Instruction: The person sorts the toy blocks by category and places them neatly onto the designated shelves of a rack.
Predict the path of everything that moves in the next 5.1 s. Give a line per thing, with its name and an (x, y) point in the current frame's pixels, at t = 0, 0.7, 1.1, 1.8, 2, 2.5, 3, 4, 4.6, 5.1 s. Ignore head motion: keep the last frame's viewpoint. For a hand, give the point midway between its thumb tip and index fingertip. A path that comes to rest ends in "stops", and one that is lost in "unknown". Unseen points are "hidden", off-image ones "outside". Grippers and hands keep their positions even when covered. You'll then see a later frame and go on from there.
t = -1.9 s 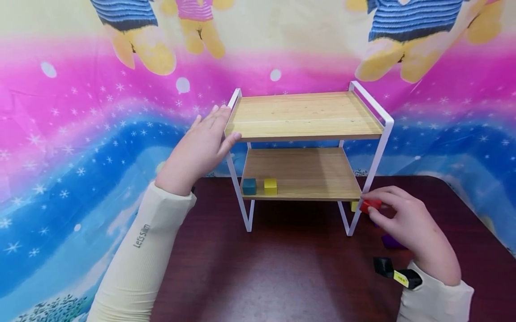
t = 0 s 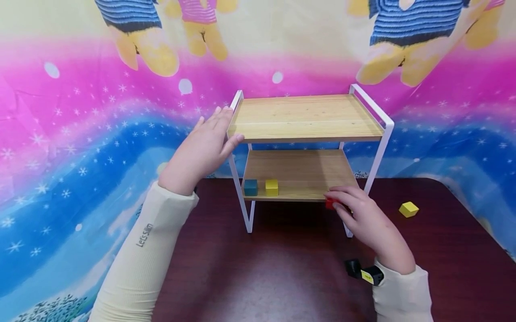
red cube block: (331, 203) (319, 195) (311, 193) (302, 189) (300, 189) stops
right hand: (333, 202) (321, 194) (314, 192) (305, 188) (303, 187) (299, 188) (298, 189) (298, 190) (298, 190) (305, 190)

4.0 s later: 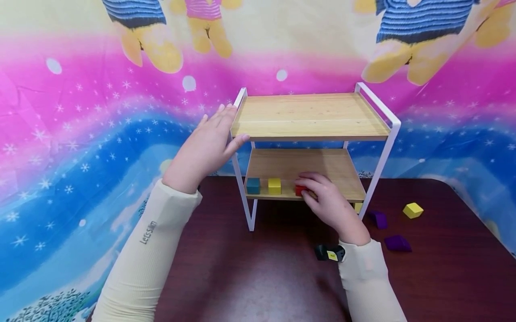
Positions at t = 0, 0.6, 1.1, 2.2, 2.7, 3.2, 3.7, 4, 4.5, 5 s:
right hand: (301, 189) (302, 189) (308, 189) (343, 198) (366, 191) (389, 187) (394, 186) (392, 187) (391, 192) (390, 187)

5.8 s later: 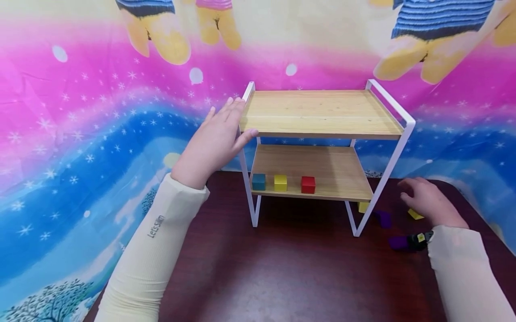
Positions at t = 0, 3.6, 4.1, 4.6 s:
right hand: (403, 191) (419, 216) (417, 216) unknown

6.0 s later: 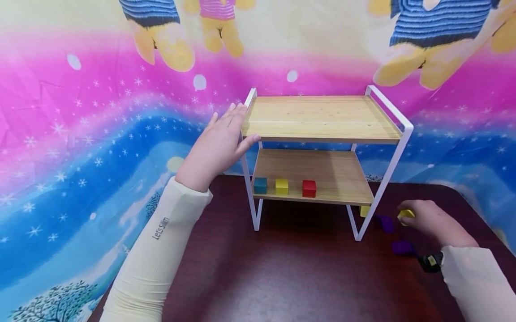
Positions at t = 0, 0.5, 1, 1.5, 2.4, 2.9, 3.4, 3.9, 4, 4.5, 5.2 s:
yellow cube block: (406, 216) (403, 214) (401, 215) (400, 216) (400, 218) (398, 217) (397, 220) (395, 220) (393, 221) (388, 218) (380, 215)
right hand: (402, 219) (399, 218) (398, 218) (397, 219) (393, 221) (391, 220) (389, 223) (386, 223) (385, 223) (379, 220) (373, 217)

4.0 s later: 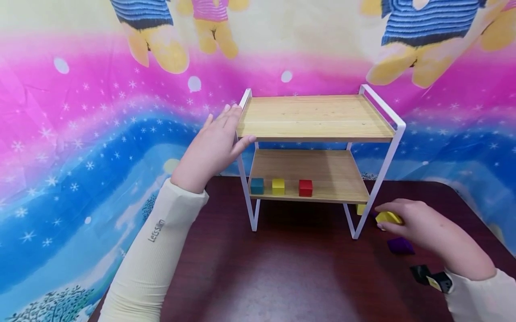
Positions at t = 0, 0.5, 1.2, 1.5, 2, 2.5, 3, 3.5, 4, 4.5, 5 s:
yellow cube block: (389, 218) (383, 216) (375, 213) (372, 211) (367, 208) (359, 203) (351, 196) (344, 190) (338, 186) (335, 187) (333, 187)
right hand: (380, 221) (374, 218) (369, 215) (366, 212) (360, 208) (354, 203) (345, 197) (340, 190) (334, 186) (332, 187) (328, 186)

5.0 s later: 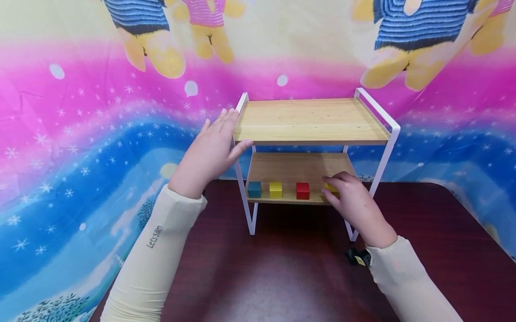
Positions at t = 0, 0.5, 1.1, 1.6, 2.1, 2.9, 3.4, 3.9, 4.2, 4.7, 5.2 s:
right hand: (325, 188) (323, 189) (324, 188) (327, 187) (332, 186) (352, 191) (370, 193) (391, 190) (398, 192) (396, 202) (395, 217)

